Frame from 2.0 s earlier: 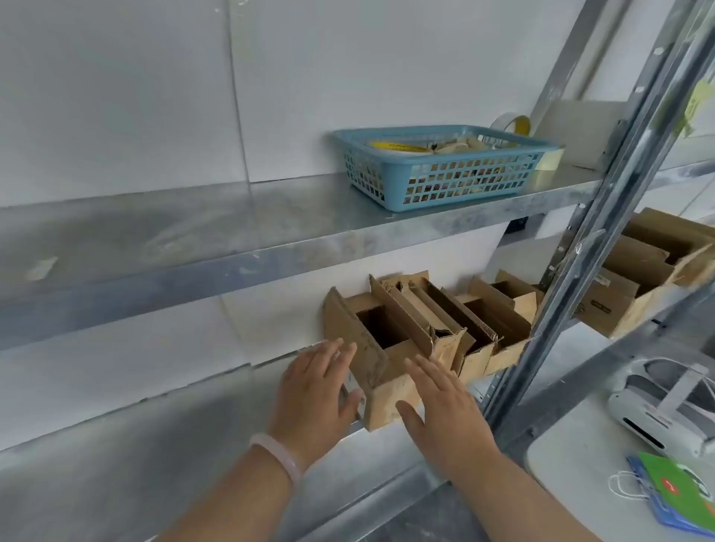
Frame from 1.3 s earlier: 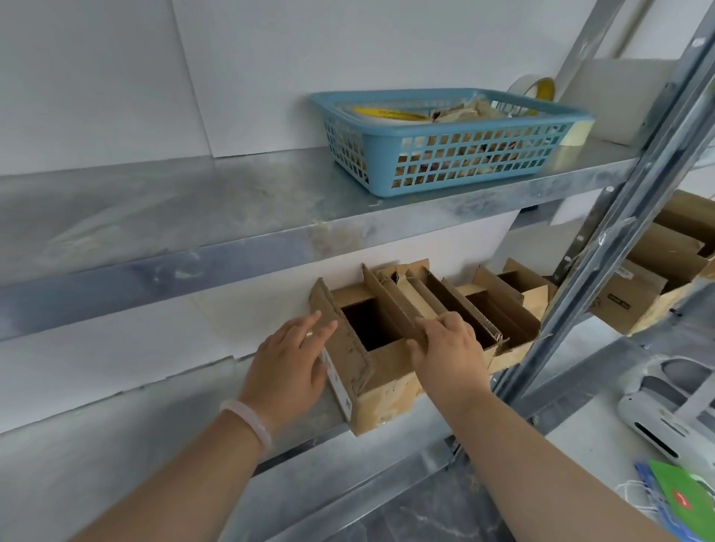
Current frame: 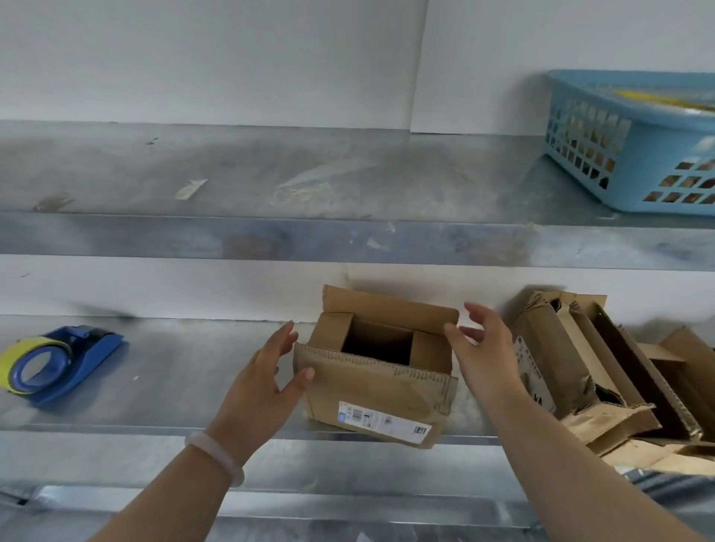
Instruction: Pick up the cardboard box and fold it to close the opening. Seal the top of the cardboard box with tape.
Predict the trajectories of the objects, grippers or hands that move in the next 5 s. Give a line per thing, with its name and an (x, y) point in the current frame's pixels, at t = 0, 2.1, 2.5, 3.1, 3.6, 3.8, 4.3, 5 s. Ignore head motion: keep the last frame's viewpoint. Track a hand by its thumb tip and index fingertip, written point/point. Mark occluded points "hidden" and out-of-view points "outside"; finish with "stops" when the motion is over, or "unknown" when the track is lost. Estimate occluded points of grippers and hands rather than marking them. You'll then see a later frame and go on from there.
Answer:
small cardboard box with white label: (378, 371) (359, 378) (363, 379) (370, 381) (340, 388) (340, 388) (340, 388) (373, 382)
blue tape dispenser with yellow roll: (58, 362) (58, 362) (74, 363) (97, 365) (253, 358) (306, 353) (400, 352) (431, 353)
left hand: (311, 369)/(293, 322) (172, 359)/(161, 336) unknown
right hand: (449, 320)/(459, 302) (355, 379)/(386, 360) unknown

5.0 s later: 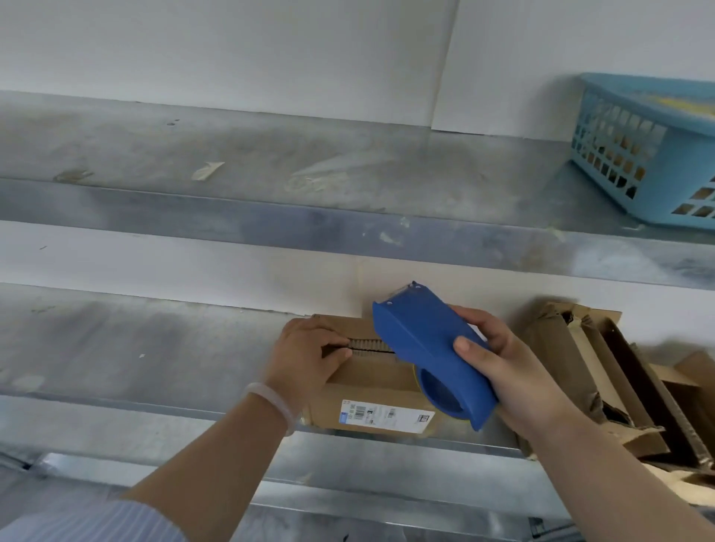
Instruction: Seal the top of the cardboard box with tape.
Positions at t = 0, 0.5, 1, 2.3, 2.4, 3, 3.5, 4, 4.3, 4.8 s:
small cardboard box with white label: (374, 380) (388, 381) stops
blue tape dispenser with yellow roll: (436, 355) (385, 328) (381, 335) (399, 318) (402, 318) (417, 322) (415, 326) (412, 325) (417, 326) (420, 323)
left hand: (347, 344)/(348, 336) (329, 307)/(343, 329) (342, 294)/(351, 307) (330, 317)/(333, 325) (329, 317)/(333, 326) (303, 323)/(311, 328) (309, 339)/(311, 339) (313, 330)/(310, 334) (336, 322)/(329, 307) (329, 323)/(323, 308)
right hand: (446, 341)/(443, 311) (404, 327)/(395, 292) (404, 341)/(391, 301) (404, 318)/(386, 285) (409, 319)/(388, 285) (419, 325)/(393, 294) (409, 328)/(389, 297) (407, 328)/(394, 300) (406, 330)/(394, 315) (415, 330)/(395, 310)

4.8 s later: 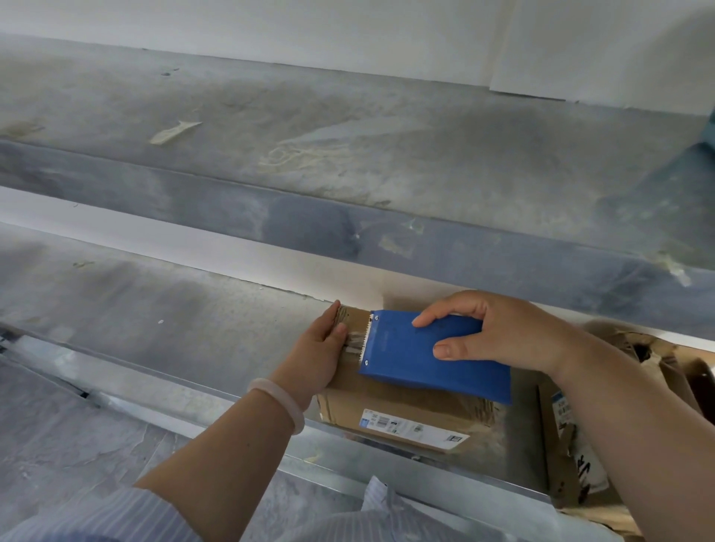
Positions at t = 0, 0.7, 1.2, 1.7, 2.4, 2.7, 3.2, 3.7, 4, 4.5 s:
small cardboard box with white label: (400, 397) (387, 389) (345, 369) (349, 383) (357, 367) (360, 363) (359, 366) (348, 362) stops
blue tape dispenser with yellow roll: (436, 354) (455, 362) (430, 359) (415, 353) (457, 364) (492, 368) (481, 378) (501, 376) (540, 400) (528, 414)
left hand: (341, 319)/(339, 300) (351, 319)/(356, 313) (309, 309)/(305, 292) (355, 350)/(365, 304) (362, 375)/(370, 305) (362, 367)/(373, 307) (370, 371)/(371, 312) (394, 372)/(406, 315) (394, 372)/(405, 317) (394, 385)/(411, 327)
right hand: (432, 353)/(412, 323) (472, 359)/(445, 329) (428, 361)/(417, 328) (438, 360)/(417, 326) (479, 372)/(455, 337) (509, 370)/(485, 338) (498, 387)/(475, 354) (510, 391)/(486, 354) (543, 412)/(517, 372) (492, 412)/(482, 380)

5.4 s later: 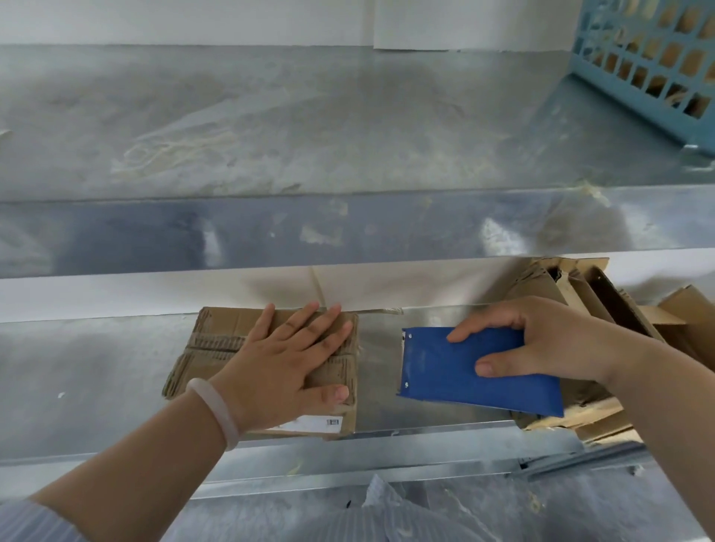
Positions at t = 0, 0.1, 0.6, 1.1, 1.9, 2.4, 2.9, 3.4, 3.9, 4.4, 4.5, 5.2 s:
small cardboard box with white label: (268, 369) (269, 370) (269, 368) (268, 370) (262, 373) (266, 375) (265, 374) (269, 372) (274, 374) (279, 376) stops
blue tape dispenser with yellow roll: (480, 370) (481, 372) (417, 388) (444, 345) (434, 370) stops
left hand: (344, 389)/(349, 319) (343, 389)/(348, 319) (345, 391)/(348, 317) (347, 392)/(347, 316) (344, 391)/(323, 303) (344, 389)/(326, 303) (341, 390)/(325, 302) (343, 385)/(325, 303) (267, 389)/(275, 342) (240, 404)/(224, 347) (249, 403)/(246, 359) (238, 406)/(199, 345)
right hand: (479, 367)/(449, 333) (475, 367)/(450, 334) (396, 372)/(384, 344) (443, 375)/(415, 335) (408, 409)/(404, 410) (355, 328)/(357, 339) (358, 331)/(370, 346) (351, 350)/(348, 375) (296, 396)/(297, 335) (306, 392)/(315, 345) (294, 401)/(293, 348) (302, 404)/(332, 313)

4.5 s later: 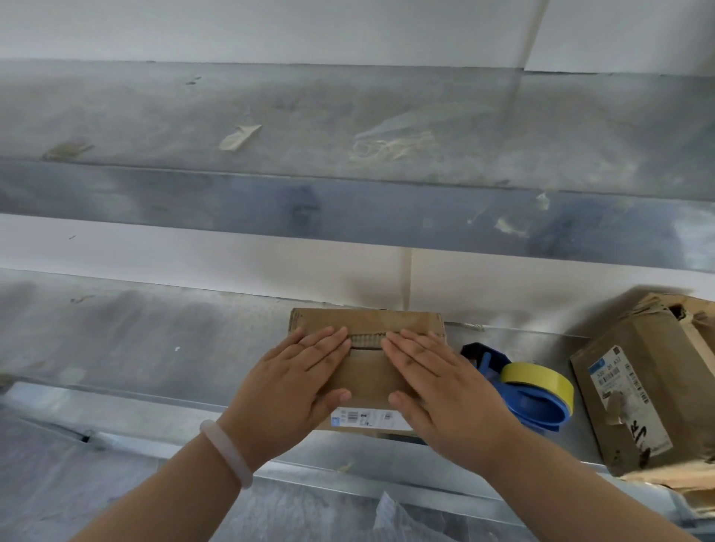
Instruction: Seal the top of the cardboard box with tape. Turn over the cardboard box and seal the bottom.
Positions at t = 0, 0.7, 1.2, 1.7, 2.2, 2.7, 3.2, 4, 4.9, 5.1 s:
small cardboard box with white label: (366, 369) (366, 369) (389, 378) (426, 369) (448, 371) stops
blue tape dispenser with yellow roll: (521, 388) (521, 388) (521, 388) (521, 388) (521, 388) (532, 399) (629, 416) (658, 415) outside outside
left hand: (350, 383)/(343, 344) (342, 383)/(307, 323) (349, 409)/(339, 345) (423, 432)/(382, 353) (574, 438)/(560, 370) (547, 407)/(523, 391) (618, 432)/(588, 411) (593, 459)/(603, 464) (559, 373)/(563, 393) (559, 385)/(560, 404)
right hand: (389, 389)/(388, 342) (399, 393)/(427, 316) (433, 375)/(425, 340) (488, 403)/(502, 334) (567, 403)/(551, 388) (604, 445)/(589, 426) outside/(697, 388) outside/(646, 397) outside/(688, 456) outside/(673, 450)

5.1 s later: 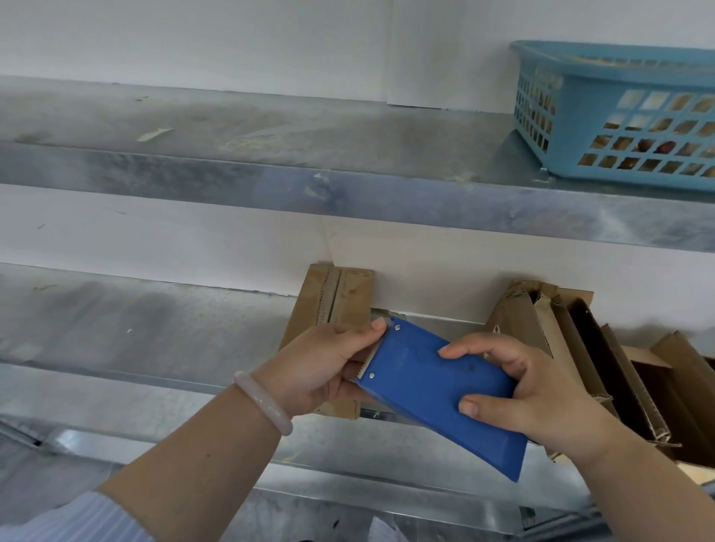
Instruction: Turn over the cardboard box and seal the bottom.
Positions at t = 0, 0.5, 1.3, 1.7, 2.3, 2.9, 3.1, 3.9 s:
small cardboard box with white label: (331, 311) (331, 311) (331, 311) (331, 311) (331, 311) (331, 331) stops
blue tape dispenser with yellow roll: (442, 391) (430, 390) (421, 377) (448, 387) (425, 395) (421, 397) (441, 402) (417, 412)
left hand: (387, 320)/(402, 343) (367, 349)/(380, 358) (290, 314)/(299, 329) (235, 338)/(249, 345) (269, 357)/(285, 363) (356, 356)/(370, 319) (354, 360)/(368, 327) (355, 360)/(369, 326)
right hand: (460, 407)/(445, 356) (444, 403)/(431, 357) (428, 401)/(412, 345) (468, 413)/(436, 362) (421, 410)/(404, 366) (416, 411)/(403, 367) (441, 418)/(423, 373) (398, 417)/(393, 371)

